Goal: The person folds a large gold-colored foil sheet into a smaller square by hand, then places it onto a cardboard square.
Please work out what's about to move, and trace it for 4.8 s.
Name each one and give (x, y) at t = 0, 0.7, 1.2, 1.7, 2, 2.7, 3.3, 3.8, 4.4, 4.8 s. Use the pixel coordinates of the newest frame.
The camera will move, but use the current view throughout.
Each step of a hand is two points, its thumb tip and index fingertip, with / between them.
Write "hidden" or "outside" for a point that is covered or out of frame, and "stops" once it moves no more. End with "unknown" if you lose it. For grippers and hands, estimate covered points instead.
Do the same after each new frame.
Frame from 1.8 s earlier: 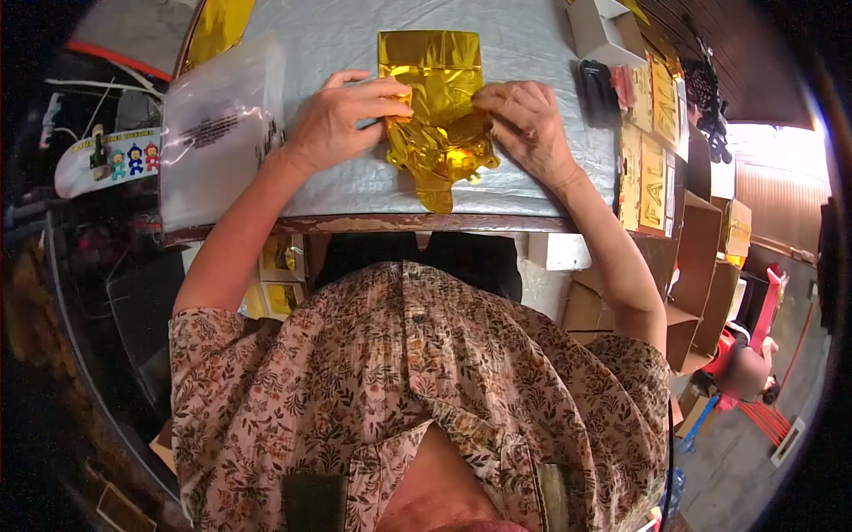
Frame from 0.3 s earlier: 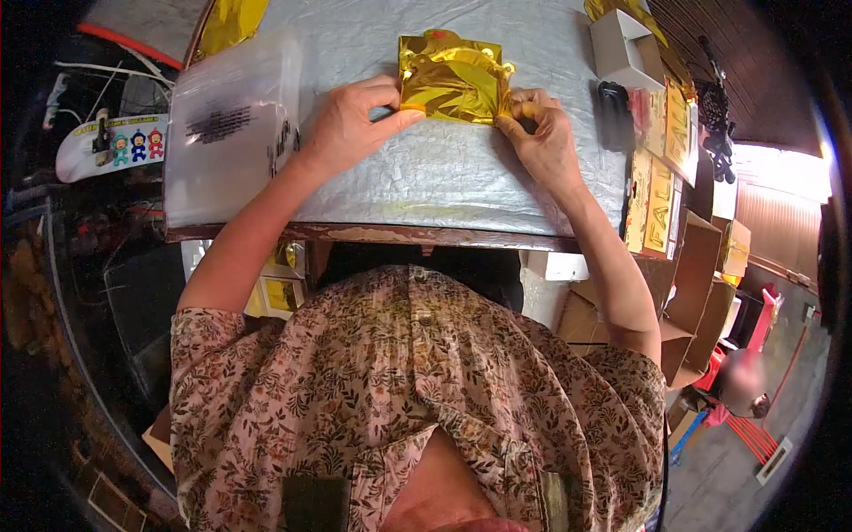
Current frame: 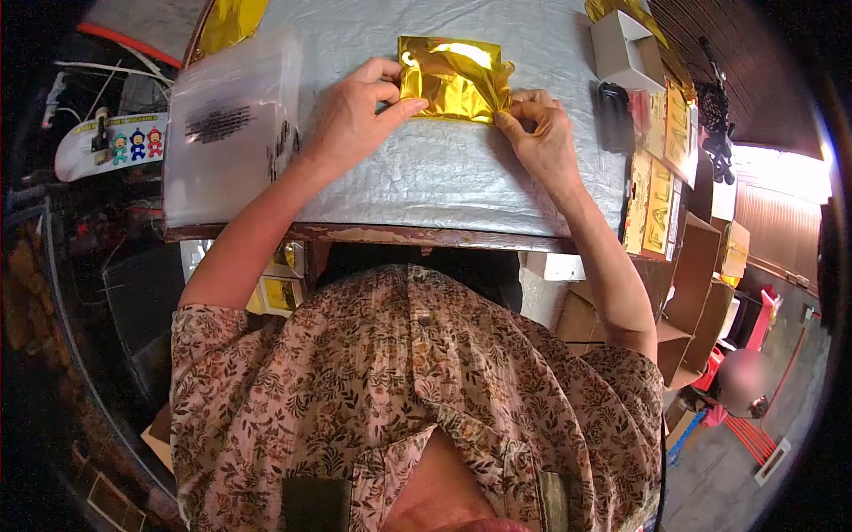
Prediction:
gold foil sheet: (451, 80) (451, 84) (444, 82) (443, 84) (448, 84) (430, 84) (439, 82) (443, 85) (470, 83) (463, 122)
left hand: (420, 107)/(397, 105) (417, 108)/(386, 117) (417, 110)/(393, 113) (416, 105)/(419, 50) (428, 107)/(427, 55) (417, 100)/(390, 43) (437, 96)/(428, 41) (433, 107)/(420, 46) (444, 103)/(438, 20) (448, 179)/(430, 52)
right hand: (499, 119)/(508, 121) (501, 115)/(505, 116) (441, 141)/(460, 71) unknown

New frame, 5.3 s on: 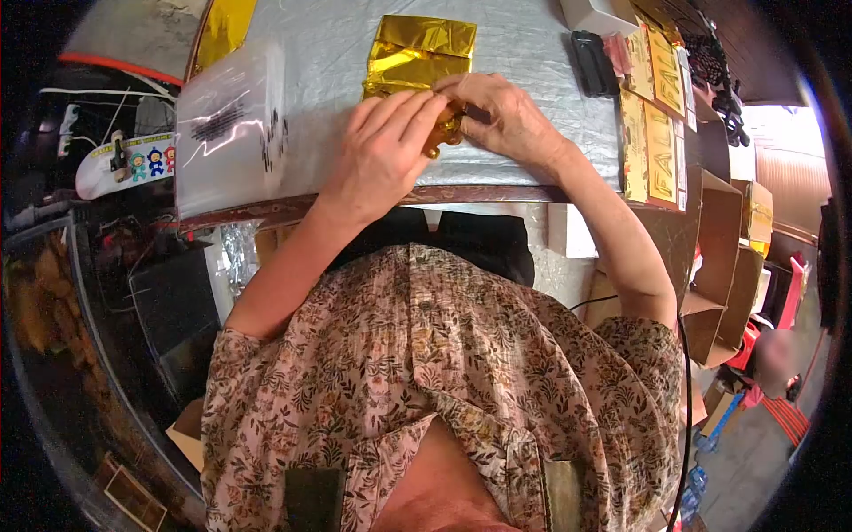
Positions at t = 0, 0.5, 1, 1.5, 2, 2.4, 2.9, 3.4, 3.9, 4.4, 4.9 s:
left hand: (425, 147)/(438, 92) (431, 125)/(432, 106) (431, 115)/(424, 105) (435, 112)/(422, 105) (419, 111)/(400, 110) (419, 109)/(401, 107) (381, 131)/(368, 104) (383, 139)/(380, 123) (392, 117)/(390, 109) (371, 80)/(367, 82) (370, 110)/(358, 117)
right hand: (466, 120)/(442, 88) (467, 112)/(468, 94) (460, 111)/(460, 99) (462, 109)/(467, 102) (452, 104)/(458, 97) (451, 114)/(444, 101) (454, 115)/(440, 105) (453, 118)/(439, 104) (452, 117)/(451, 102) (454, 109)/(456, 103) (451, 107)/(457, 106)

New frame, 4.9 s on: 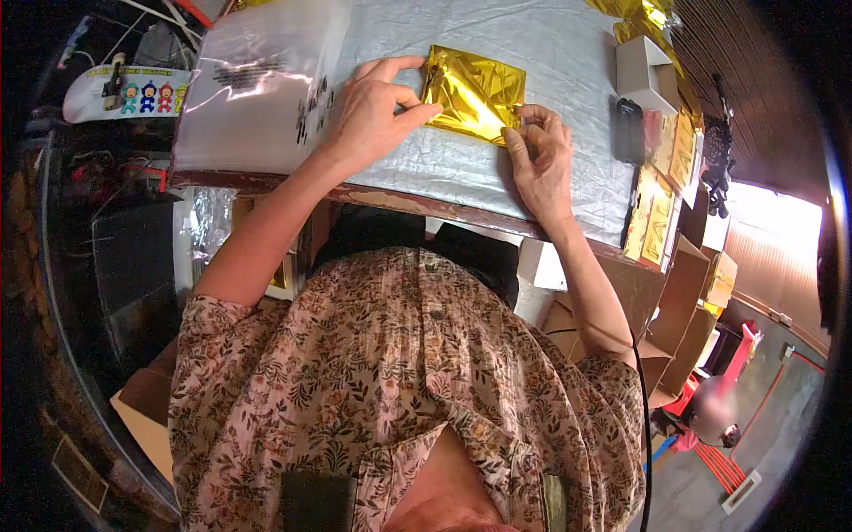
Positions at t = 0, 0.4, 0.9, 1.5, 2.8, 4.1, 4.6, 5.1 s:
left hand: (432, 114)/(414, 115) (432, 113)/(410, 118) (462, 106)/(460, 75) (459, 108)/(470, 67) (446, 110)/(432, 44) (451, 116)/(470, 71) stops
right hand: (507, 137)/(510, 136) (507, 136)/(516, 142) (507, 136)/(514, 141) (512, 141)/(516, 141) (453, 156)/(482, 92) (461, 134)/(510, 73) (472, 117)/(503, 74) (491, 137)/(483, 105)

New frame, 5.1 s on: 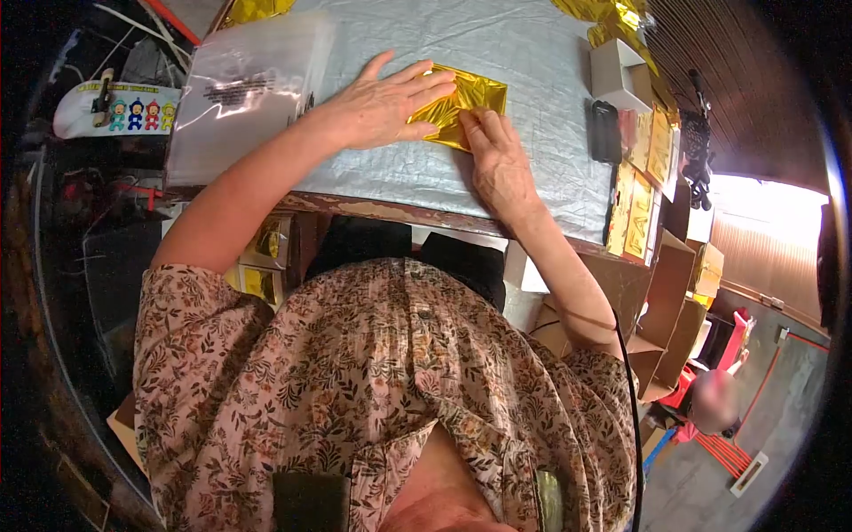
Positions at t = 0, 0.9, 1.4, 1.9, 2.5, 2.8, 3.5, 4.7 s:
gold foil sheet: (459, 108) (466, 102) (468, 111) (469, 130) (473, 110) (477, 112) (484, 132) (494, 131)
left hand: (431, 128)/(448, 84) (423, 119)/(422, 120) (409, 59)/(440, 61) (440, 93)/(457, 93) (442, 74)/(457, 75) (436, 42)/(470, 53) (478, 109)/(486, 104) (483, 79)/(499, 80)
right hand: (471, 146)/(463, 115) (453, 153)/(467, 121) (501, 111)/(493, 138) (525, 87)/(512, 89) (522, 125)/(514, 126) (519, 129)/(516, 131) (544, 101)/(533, 101) (554, 100)/(546, 99)

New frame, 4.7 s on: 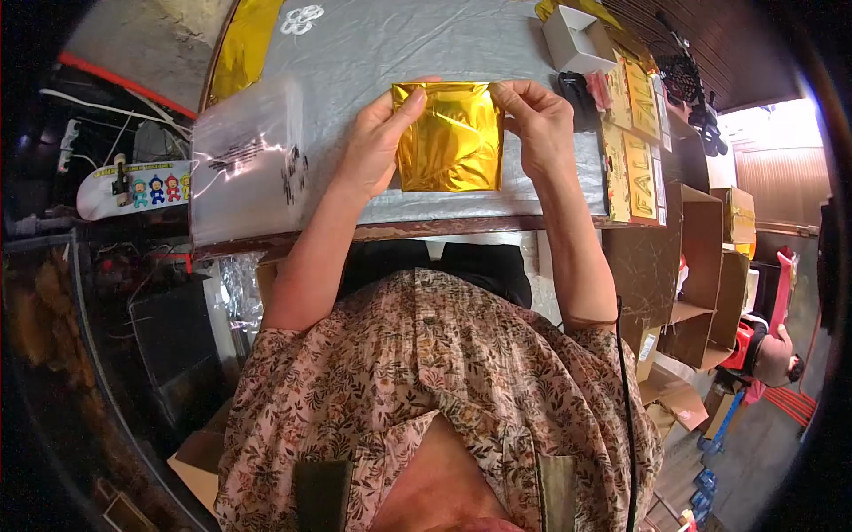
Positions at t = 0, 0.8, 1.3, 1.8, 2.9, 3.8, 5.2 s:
gold foil sheet: (449, 136) (467, 122) (588, 130) (730, 219) (742, 224) (559, 73) (578, 111)
cardboard square with printed front: (638, 101) (638, 101) (638, 101) (639, 101) (723, 88) (425, 129) (425, 129)
small white ribbon coil: hidden hidden hidden hidden hidden (316, 10) (420, 116)
left hand: (419, 93)/(438, 88) (431, 78)/(447, 82) (557, 57)/(581, 80) (630, 126)/(629, 119) (708, 68)/(704, 60) (312, 10)/(308, 11) (407, 122)/(412, 112)
right hand: (495, 88)/(490, 89) (516, 136)/(511, 138) (626, 161)/(623, 158) (716, 241)/(720, 224) (713, 247)/(712, 230) (581, 102)/(570, 91) (601, 156)/(594, 137)

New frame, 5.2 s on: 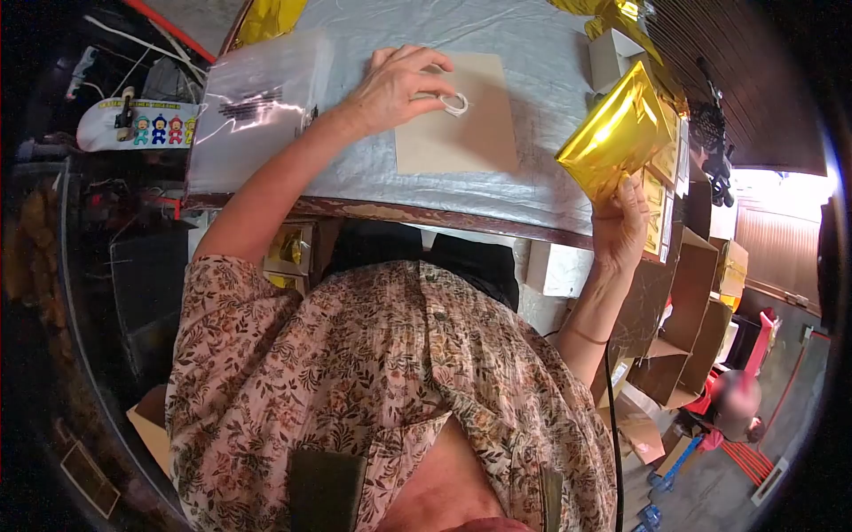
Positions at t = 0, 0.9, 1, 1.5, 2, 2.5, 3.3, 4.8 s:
gold foil sheet: (615, 136) (490, 107) (474, 108) (456, 110) (457, 110) (455, 108) (452, 110) (460, 110)
left hand: (439, 106)/(446, 97) (410, 156)/(414, 63) (410, 158)/(413, 63) (407, 160)/(407, 62) (467, 139)/(470, 79) (466, 140)/(474, 76) (427, 154)/(436, 71) (475, 147)/(482, 71)
right hand: (627, 185)/(624, 165) (534, 125)/(528, 129) (517, 117)/(512, 123) (493, 115)/(493, 124) (495, 115)/(497, 128) (478, 125)/(484, 82) (481, 127)/(484, 84) (517, 105)/(514, 112)

